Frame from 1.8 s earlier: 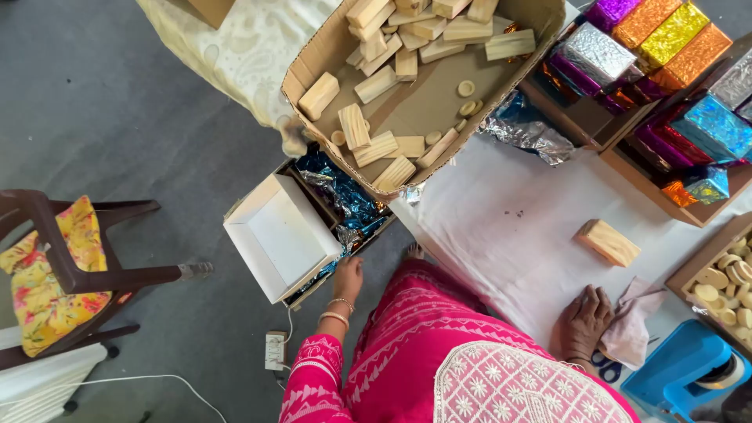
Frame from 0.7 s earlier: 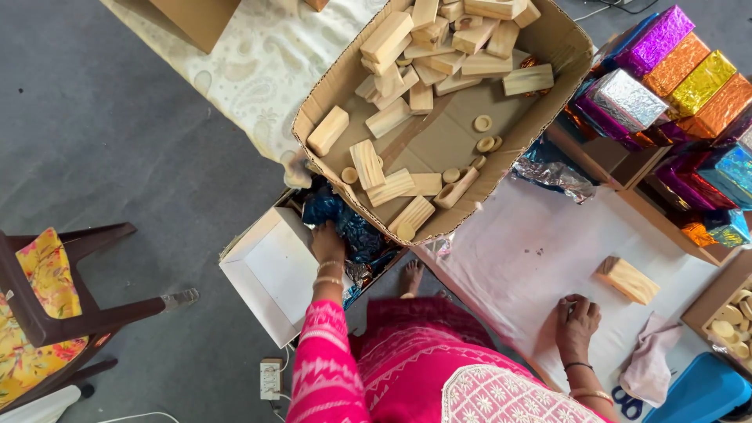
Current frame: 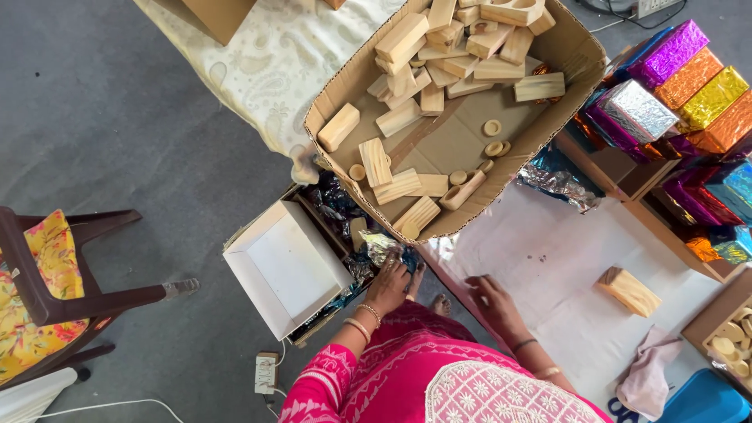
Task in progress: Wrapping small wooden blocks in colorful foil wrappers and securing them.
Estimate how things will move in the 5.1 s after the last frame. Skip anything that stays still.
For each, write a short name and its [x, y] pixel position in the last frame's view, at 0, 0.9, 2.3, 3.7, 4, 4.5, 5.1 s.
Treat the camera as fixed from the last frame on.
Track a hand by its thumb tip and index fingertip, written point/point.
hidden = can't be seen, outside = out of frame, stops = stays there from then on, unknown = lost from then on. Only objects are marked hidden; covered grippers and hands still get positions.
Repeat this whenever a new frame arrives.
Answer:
copper foil wrapper: hidden hidden hidden hidden [348, 229] [359, 234] [372, 238]
crumpled blue and silver foil: [388, 250] [397, 267] [401, 269] [405, 286] [403, 275] [395, 256] hidden
left hand: [402, 286]/[405, 281] [371, 247]/[372, 241] [350, 226]/[346, 226] [344, 216]/[341, 209] [348, 240]/[337, 225] [354, 245]/[350, 242] [362, 253]/[356, 242]
right hand: [476, 293]/[471, 282] [420, 290]/[416, 282] [429, 297]/[425, 283] [437, 316]/[430, 301] [439, 303]/[431, 291] [402, 284]/[399, 269] [392, 251]/[397, 243]

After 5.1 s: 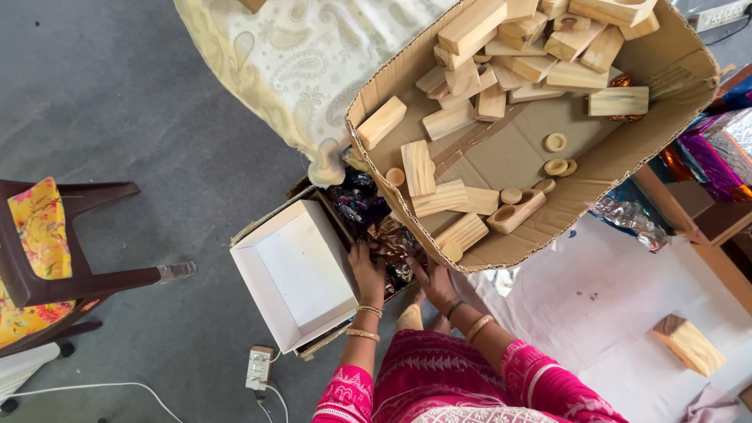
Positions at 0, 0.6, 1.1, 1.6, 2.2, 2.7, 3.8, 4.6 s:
copper foil wrapper: [391, 244] [385, 239] [390, 237] [409, 258] [445, 308] [517, 335] [580, 361] [626, 369]
left hand: [378, 260]/[374, 247] [385, 263]/[357, 241] [403, 264]/[392, 231] [403, 272]/[391, 235] [400, 260]/[396, 247] [388, 277]/[388, 259] [557, 377]/[550, 370] [599, 326]/[596, 321]
right hand: [410, 261]/[417, 253] [423, 249]/[416, 244] [430, 244]/[417, 239] [429, 255]/[416, 249] [467, 333]/[460, 308] [539, 339]/[540, 328] [582, 362]/[582, 341] [696, 396]/[680, 397]

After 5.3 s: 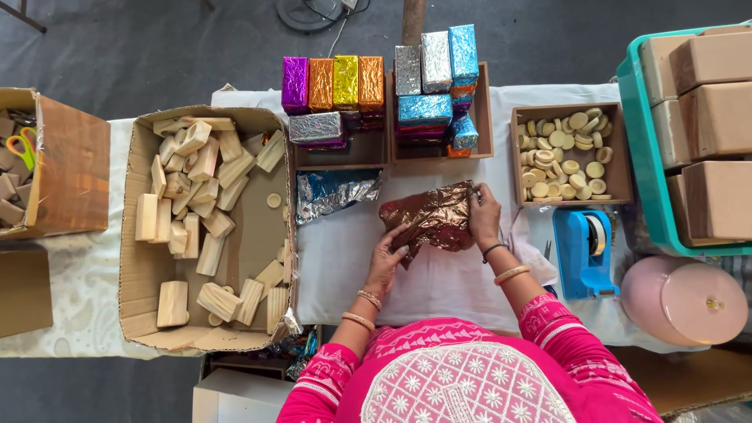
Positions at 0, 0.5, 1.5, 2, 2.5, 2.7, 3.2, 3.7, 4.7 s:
small wooden block: [453, 195] [453, 195] [453, 195] [453, 195] [453, 195] [457, 212] [457, 229] [419, 220] [416, 227]
copper foil wrapper: [429, 219] [421, 231] [425, 250] [412, 246] [415, 241] stops
left hand: [410, 250]/[406, 226] [391, 261]/[385, 222] [404, 245]/[393, 224] [381, 220]/[372, 222] [417, 257]/[417, 224] [419, 260]/[421, 225] [419, 263]/[419, 220] [420, 257]/[411, 217] [408, 259]/[395, 227]
right hand: [469, 188]/[473, 190] [477, 210]/[481, 202] [444, 231]/[440, 215] [443, 224]/[448, 215] [462, 211]/[467, 210] [469, 210]/[474, 190] [459, 244]/[464, 222] [419, 234]/[429, 211] [426, 241]/[419, 211]

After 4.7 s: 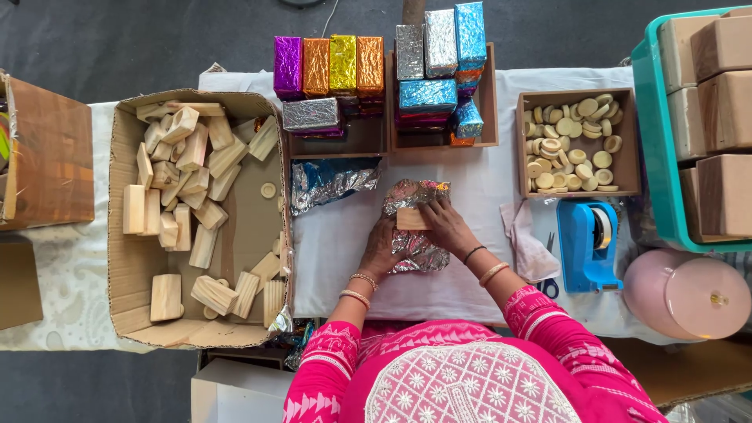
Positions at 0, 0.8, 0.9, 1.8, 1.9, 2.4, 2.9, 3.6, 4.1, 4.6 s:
small wooden block: [416, 219] [420, 217] [420, 217] [420, 217] [420, 217] [420, 217] [420, 217] [432, 209] stops
copper foil wrapper: [416, 230] [418, 229] [420, 228] [421, 227] [421, 227] [425, 224] [425, 227] [434, 219] [433, 221] [431, 226]
left hand: [409, 251]/[395, 219] [399, 245]/[389, 217] [396, 240]/[393, 221] [392, 200]/[392, 179] [401, 198]/[398, 175] [395, 197]/[387, 186] [396, 217]/[390, 206] [415, 191]/[405, 175] [421, 206]/[426, 199] [415, 215]/[424, 202]
right hand: [427, 234]/[419, 203] [468, 249]/[480, 254] [492, 294]/[503, 308] [515, 356]/[511, 362] [516, 355]/[513, 361] [486, 236]/[487, 229] [454, 195]/[461, 191] [442, 219]/[439, 197] [443, 211]/[442, 199] [443, 215]/[445, 202]

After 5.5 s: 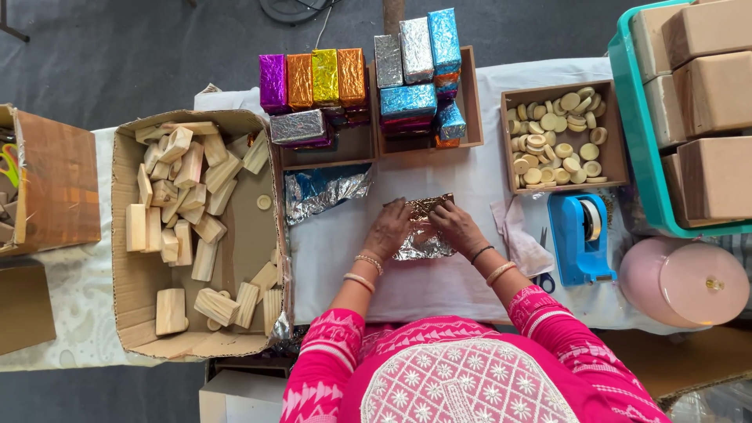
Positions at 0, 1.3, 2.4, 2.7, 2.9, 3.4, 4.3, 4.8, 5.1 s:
copper foil wrapper: [421, 228] [421, 227] [420, 227] [419, 227] [418, 219] [411, 215] [415, 208] stops
left hand: [407, 222]/[409, 207] [412, 222]/[417, 210] [407, 225]/[415, 213] [406, 228]/[415, 215] [414, 238]/[413, 215] [402, 242]/[410, 212] [386, 204]/[376, 198] [400, 215]/[399, 200] [399, 213]/[398, 197]
right hand: [435, 223]/[433, 217] [432, 221]/[430, 215] [446, 238]/[445, 217] [445, 248]/[430, 234] [438, 230]/[437, 222] [437, 204]/[439, 198] [442, 197]/[450, 186] [444, 200]/[437, 200] [437, 210]/[437, 199]

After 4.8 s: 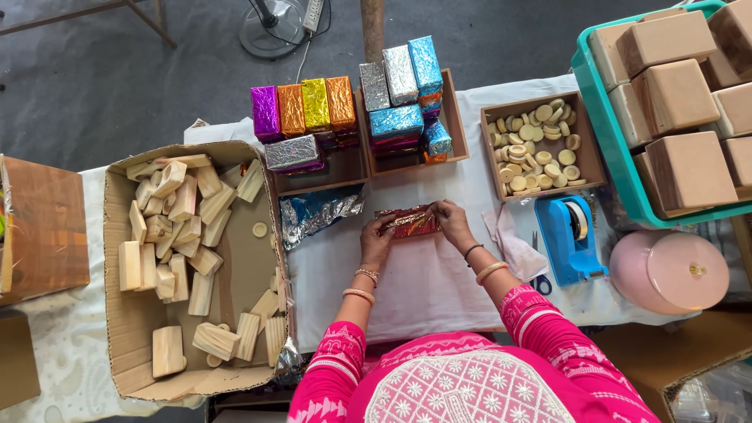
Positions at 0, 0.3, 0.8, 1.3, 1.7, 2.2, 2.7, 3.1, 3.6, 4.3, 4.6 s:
left hand: [394, 229]/[393, 215] [393, 228]/[391, 213] [393, 230]/[391, 218] [395, 226]/[388, 226] [392, 222]/[386, 221] [389, 218]/[384, 215] [390, 232]/[389, 219] [414, 241]/[417, 219] [414, 225]/[416, 217] stops
right hand: [435, 212]/[429, 213] [430, 222]/[429, 211] [434, 220]/[430, 213] [431, 220]/[431, 216] [430, 214]/[432, 212] [431, 214]/[430, 206] [430, 215]/[430, 208] [433, 215]/[431, 207] [438, 215]/[441, 205] [443, 216]/[444, 208] [430, 222]/[428, 208]

